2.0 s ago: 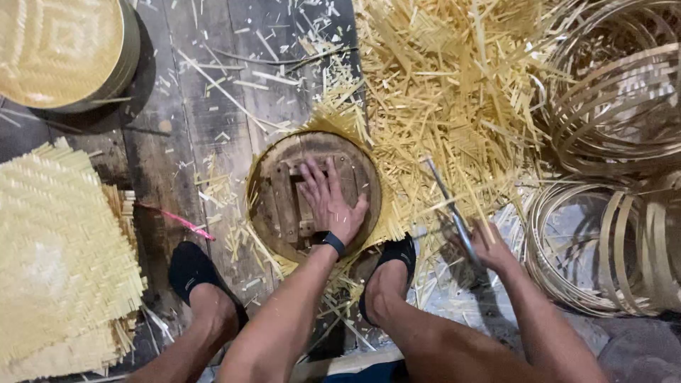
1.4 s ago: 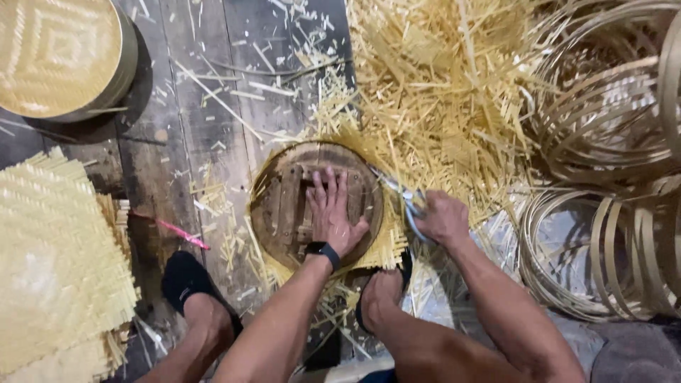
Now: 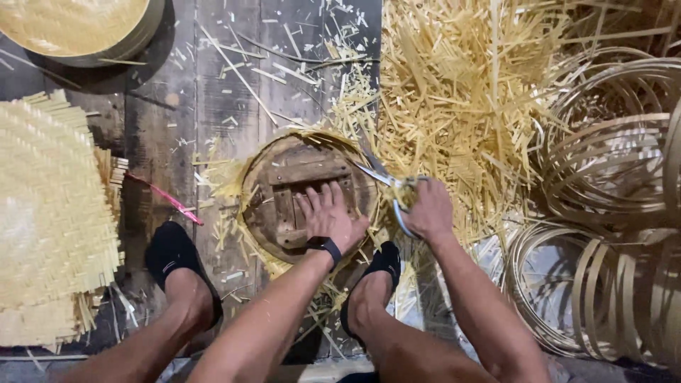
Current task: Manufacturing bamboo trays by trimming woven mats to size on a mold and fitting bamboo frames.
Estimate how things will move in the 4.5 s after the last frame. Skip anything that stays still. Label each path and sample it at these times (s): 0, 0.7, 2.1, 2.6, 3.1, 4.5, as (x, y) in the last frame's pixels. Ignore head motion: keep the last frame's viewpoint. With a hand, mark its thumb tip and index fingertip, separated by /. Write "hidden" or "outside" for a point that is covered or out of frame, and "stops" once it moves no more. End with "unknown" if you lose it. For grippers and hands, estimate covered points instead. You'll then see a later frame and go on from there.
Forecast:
left hand: (363, 218)/(329, 181) (337, 251)/(336, 200) (351, 226)/(328, 171) (341, 238)/(339, 179) (324, 249)/(348, 196) (342, 243)/(339, 196)
right hand: (390, 200)/(415, 185) (405, 203)/(417, 199) (409, 204)/(422, 197) (407, 200)/(422, 192) (400, 197)/(417, 186) (393, 187)/(417, 184)

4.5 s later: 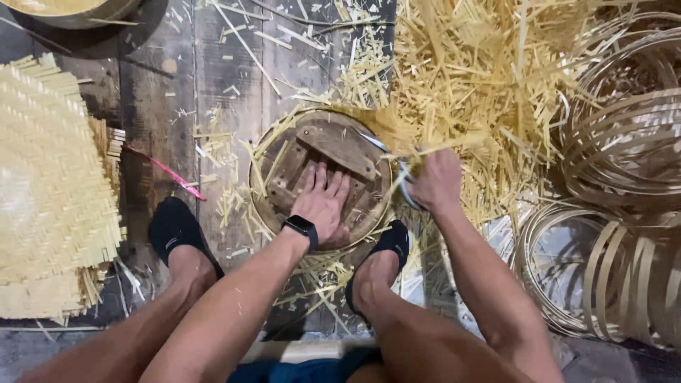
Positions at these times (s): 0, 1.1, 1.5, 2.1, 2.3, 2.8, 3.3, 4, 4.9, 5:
large metal scissors: (400, 162) (436, 160) (453, 155) stops
round wooden mold: (321, 178) (316, 185) (331, 191) (336, 191) (327, 184) (331, 167) (330, 171) (428, 204) (365, 193) (359, 195)
round woven bamboo tray: (321, 178) (317, 184) (338, 190) (338, 191) (331, 184) (332, 168) (329, 170) (271, 107) (271, 4) outside
left hand: (345, 224)/(343, 175) (314, 218)/(343, 195) (357, 117)/(354, 110) (349, 88)/(338, 102) (280, 130)/(268, 132) (265, 196)/(259, 206) (284, 214)/(282, 211) (176, 110)/(197, 135) (264, 105)/(273, 84) (243, 85)/(251, 74)
right hand: (399, 167)/(425, 164) (432, 173)/(446, 164) (423, 191)/(429, 186) (387, 196)/(391, 197) (376, 213)/(378, 214) (387, 196)/(391, 192) (378, 200)/(384, 201) (469, 200)/(440, 180) (439, 202)/(416, 197) (437, 200)/(414, 194)

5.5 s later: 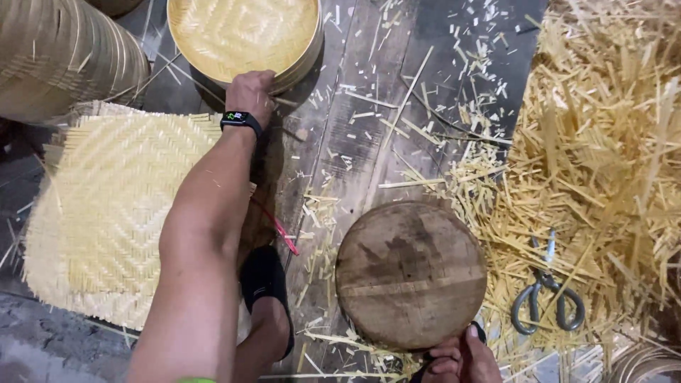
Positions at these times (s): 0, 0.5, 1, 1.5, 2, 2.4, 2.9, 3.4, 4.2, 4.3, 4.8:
round wooden mold: (411, 274) (412, 282) (411, 315) (411, 315) hidden hidden hidden hidden hidden hidden hidden
round woven bamboo tray: (245, 23) (253, 63) stops
square woven bamboo mat: (144, 202) (144, 202) (138, 203) (345, 187) (410, 249) (408, 248) (411, 246) (394, 234) (424, 253) stops
left hand: (262, 89)/(269, 83) (252, 201)/(177, 147) (227, 222)/(187, 204) (312, 284)/(337, 267) (338, 231)/(311, 216) (341, 238)/(325, 233) (344, 246)/(329, 242) (329, 226)/(305, 203) unknown
right hand: (472, 329)/(446, 327) (460, 312)/(438, 322) (470, 296)/(449, 294) (520, 296)/(486, 281) (479, 289)/(486, 286) (400, 295)/(410, 257) (399, 298)/(408, 261) outside outside outside outside

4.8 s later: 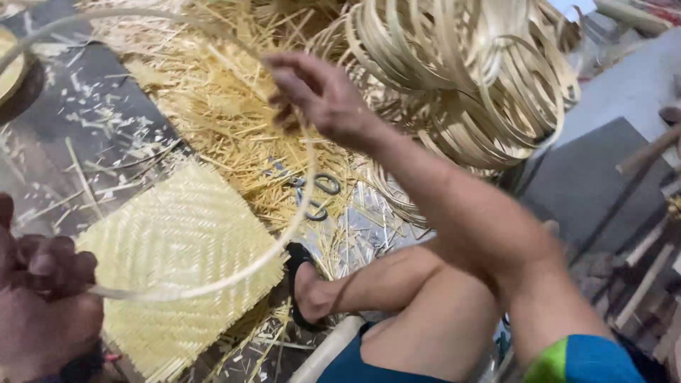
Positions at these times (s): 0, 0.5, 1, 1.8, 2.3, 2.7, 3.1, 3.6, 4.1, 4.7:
square woven bamboo mat: (179, 271) (179, 271) (179, 271) (179, 271) (179, 271) (174, 246) (189, 250) (188, 263) (193, 270) (200, 270)
thin bamboo hoop: (149, 154) (182, 218) (178, 249) (183, 254) (195, 258) (187, 255) (202, 265) (196, 268) (197, 274) (203, 274)
left hand: (36, 216)/(40, 204) (64, 263)/(83, 271) (98, 300)/(94, 302) (117, 310)/(109, 307) (135, 312)/(127, 308) (141, 223)/(128, 213) (150, 208)/(147, 205) (152, 214)/(157, 229) (133, 221)/(140, 238) (100, 289)/(107, 296)
right hand: (280, 84)/(265, 62) (235, 150)/(226, 145) (225, 205)/(211, 189) (224, 210)/(228, 203) (244, 213)/(246, 207) (205, 312)/(186, 273) (207, 320)/(186, 294) (163, 201)/(174, 215) (204, 199)/(216, 213) (224, 185)/(237, 197)

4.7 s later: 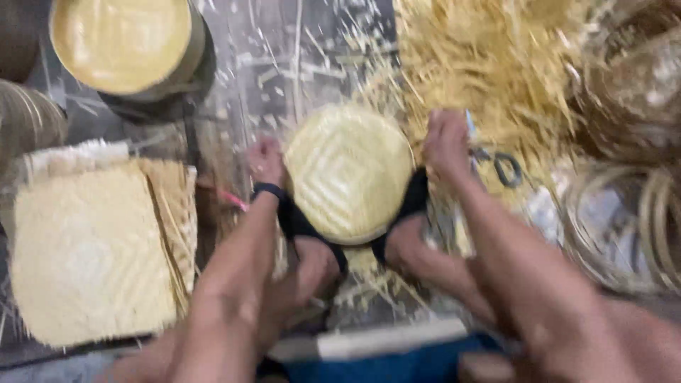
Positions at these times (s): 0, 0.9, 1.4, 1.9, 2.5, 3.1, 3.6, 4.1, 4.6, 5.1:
large metal scissors: (481, 155) (481, 155) (481, 155) (481, 155) (481, 155) (498, 220) (488, 142) (447, 157) (441, 137) (439, 132)
round wooden mold: hidden (328, 148) (348, 160) (357, 161) (344, 166) (343, 158) (335, 154) (353, 151) (348, 155) (350, 159)
square woven bamboo mat: (349, 173) (328, 141) (344, 159) (354, 162) (344, 166) (345, 157) (337, 154) (353, 154) (349, 158) (349, 161)
thin bamboo hoop: (349, 179) (328, 139) (346, 160) (356, 161) (344, 166) (343, 158) (335, 154) (353, 152) (347, 155) (349, 159)
left hand: (273, 138)/(273, 146) (257, 156)/(266, 165) (284, 135)/(276, 140) (343, 178)/(324, 140) (381, 151)/(326, 131) (382, 170)/(357, 121) (371, 176)/(355, 129) (382, 183)/(379, 134) (372, 190)/(378, 139) (359, 205)/(379, 164)
right hand: (436, 113)/(434, 131) (443, 128)/(419, 137) (428, 152)/(434, 153) (385, 155)/(358, 122) (457, 192)/(474, 182) (486, 223)/(489, 223) (465, 168)/(473, 171) (436, 184)/(444, 172) (431, 164)/(452, 159) (430, 154)/(449, 152)

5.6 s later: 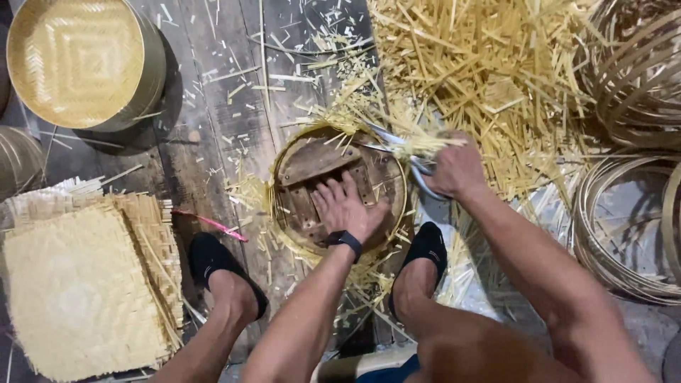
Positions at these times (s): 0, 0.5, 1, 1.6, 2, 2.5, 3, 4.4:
large metal scissors: (411, 151) (398, 146) (404, 149) (420, 159) (422, 161) (427, 155) stops
round wooden mold: (339, 188) (339, 191) (336, 197) (339, 203) (336, 200) (341, 191) (333, 199) (343, 196)
thin bamboo hoop: (339, 188) (339, 191) (336, 197) (339, 203) (336, 200) (341, 191) (333, 199) (343, 196)
left hand: (385, 201)/(341, 170) (380, 221)/(350, 177) (360, 245)/(355, 193) (374, 211)/(335, 171) (379, 214)/(352, 165) (371, 234)/(374, 179) (384, 197)/(332, 180) (384, 245)/(364, 193)
right hand: (415, 167)/(437, 154) (412, 162)/(432, 146) (421, 163)/(439, 151) (436, 176)/(451, 162) (435, 175)/(448, 162) (442, 166)/(447, 156) (444, 166)/(455, 159) (446, 153)/(453, 158)

